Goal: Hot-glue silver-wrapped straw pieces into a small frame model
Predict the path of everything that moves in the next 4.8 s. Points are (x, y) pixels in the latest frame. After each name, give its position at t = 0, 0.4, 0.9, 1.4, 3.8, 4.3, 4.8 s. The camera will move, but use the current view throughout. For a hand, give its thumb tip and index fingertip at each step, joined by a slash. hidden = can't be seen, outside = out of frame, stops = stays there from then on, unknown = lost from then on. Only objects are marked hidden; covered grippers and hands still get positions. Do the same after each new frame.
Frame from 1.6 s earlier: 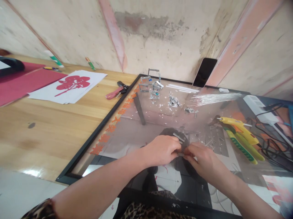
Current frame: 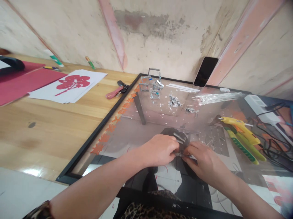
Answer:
yellow hot glue gun: (239, 127) (239, 127) (239, 127) (239, 127) (237, 127) (246, 121) (259, 134)
left hand: (174, 153)/(174, 155) (175, 153)/(174, 156) (177, 154)/(176, 156) (177, 154)/(176, 157) (181, 158)/(185, 154) stops
right hand: (187, 156)/(187, 158) (189, 155)/(187, 158) (188, 156)/(186, 159) (186, 155)/(184, 157) (246, 133)/(245, 132) (248, 130)/(247, 134) (246, 145)/(241, 142)

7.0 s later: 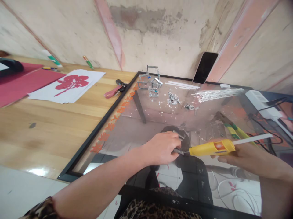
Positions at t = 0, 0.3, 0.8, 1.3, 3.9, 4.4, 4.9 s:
yellow hot glue gun: (216, 148) (231, 141) (260, 128) (225, 144) (240, 123) (240, 125) (240, 125)
right hand: (220, 160)/(213, 154) (232, 155)/(226, 153) (253, 138)/(250, 141) (227, 156)/(219, 139) (243, 127)/(249, 130) (200, 153)/(198, 153) (192, 155)/(191, 155)

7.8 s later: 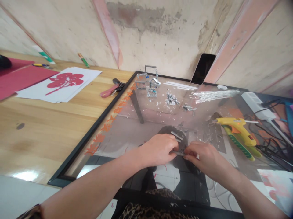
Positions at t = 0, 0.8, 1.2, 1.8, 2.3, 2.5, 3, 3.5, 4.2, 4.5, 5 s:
left hand: (175, 153)/(176, 154) (172, 152)/(172, 154) (172, 152)/(173, 154) (174, 153)/(174, 154) (175, 156)/(174, 154) (174, 153)/(175, 154) (174, 153)/(175, 154) (173, 152)/(176, 154) (174, 154)/(177, 154) (176, 145)/(176, 147) (166, 119)/(155, 127)
right hand: (187, 155)/(188, 157) (189, 155)/(189, 157) (189, 155)/(189, 157) (190, 155)/(189, 157) (189, 155)/(187, 155) (187, 157)/(183, 156) (188, 164)/(178, 158) (186, 169)/(179, 158) (201, 145)/(199, 146) (206, 138)/(212, 145) (214, 130)/(214, 132)

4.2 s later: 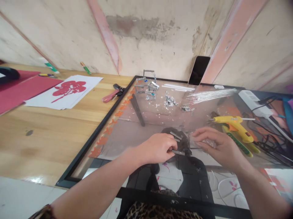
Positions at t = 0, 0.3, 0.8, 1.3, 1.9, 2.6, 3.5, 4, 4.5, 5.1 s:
left hand: (173, 152)/(176, 153) (175, 144)/(175, 146) (164, 119)/(153, 127) (157, 119)/(150, 126) (156, 117)/(149, 125) (154, 116)/(147, 126) (146, 112)/(148, 108) (152, 113)/(136, 108) unknown
right hand: (198, 143)/(196, 144) (202, 136)/(209, 143) (210, 128)/(211, 130) (235, 127)/(231, 137) (238, 124)/(228, 119) (224, 125)/(225, 133) (213, 127)/(210, 122) (214, 125)/(212, 121) stops

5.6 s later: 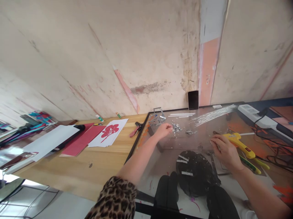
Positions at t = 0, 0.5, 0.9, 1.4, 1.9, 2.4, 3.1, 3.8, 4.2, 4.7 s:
right hand: (212, 144)/(210, 141) (211, 144)/(208, 142) (208, 145)/(205, 142) (210, 144)/(207, 142) (212, 144)/(209, 142) (207, 155)/(208, 156) (213, 155)/(213, 157) (221, 152)/(219, 154) (221, 151)/(220, 154) (220, 154)/(219, 156)

